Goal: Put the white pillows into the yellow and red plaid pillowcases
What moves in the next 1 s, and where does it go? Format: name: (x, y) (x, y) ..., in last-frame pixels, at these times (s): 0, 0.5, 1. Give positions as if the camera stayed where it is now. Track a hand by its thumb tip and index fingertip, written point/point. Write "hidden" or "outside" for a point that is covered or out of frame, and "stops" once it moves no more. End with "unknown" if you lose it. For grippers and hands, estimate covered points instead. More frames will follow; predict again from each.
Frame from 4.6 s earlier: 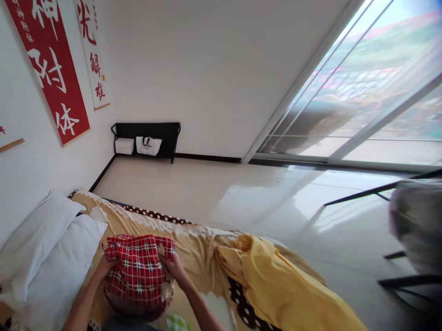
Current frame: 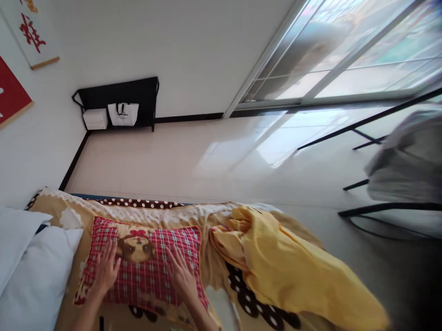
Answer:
left hand: (114, 261)/(114, 246) (128, 252)/(126, 240) (127, 250)/(125, 238)

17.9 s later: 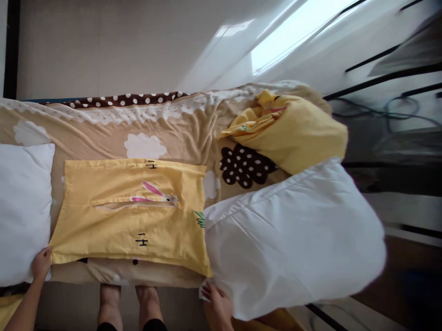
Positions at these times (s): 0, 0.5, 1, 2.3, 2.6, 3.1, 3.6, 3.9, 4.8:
yellow pillowcase with rabbit print: (133, 210) (138, 208) (137, 198) (142, 196) stops
right hand: (206, 271)/(211, 281) (202, 174)/(203, 173) (202, 158)/(211, 156) (185, 165)/(205, 158) (131, 194)/(129, 184) (156, 227)/(157, 214) (162, 238)/(166, 224) (146, 220)/(146, 207) (128, 214)/(127, 199)

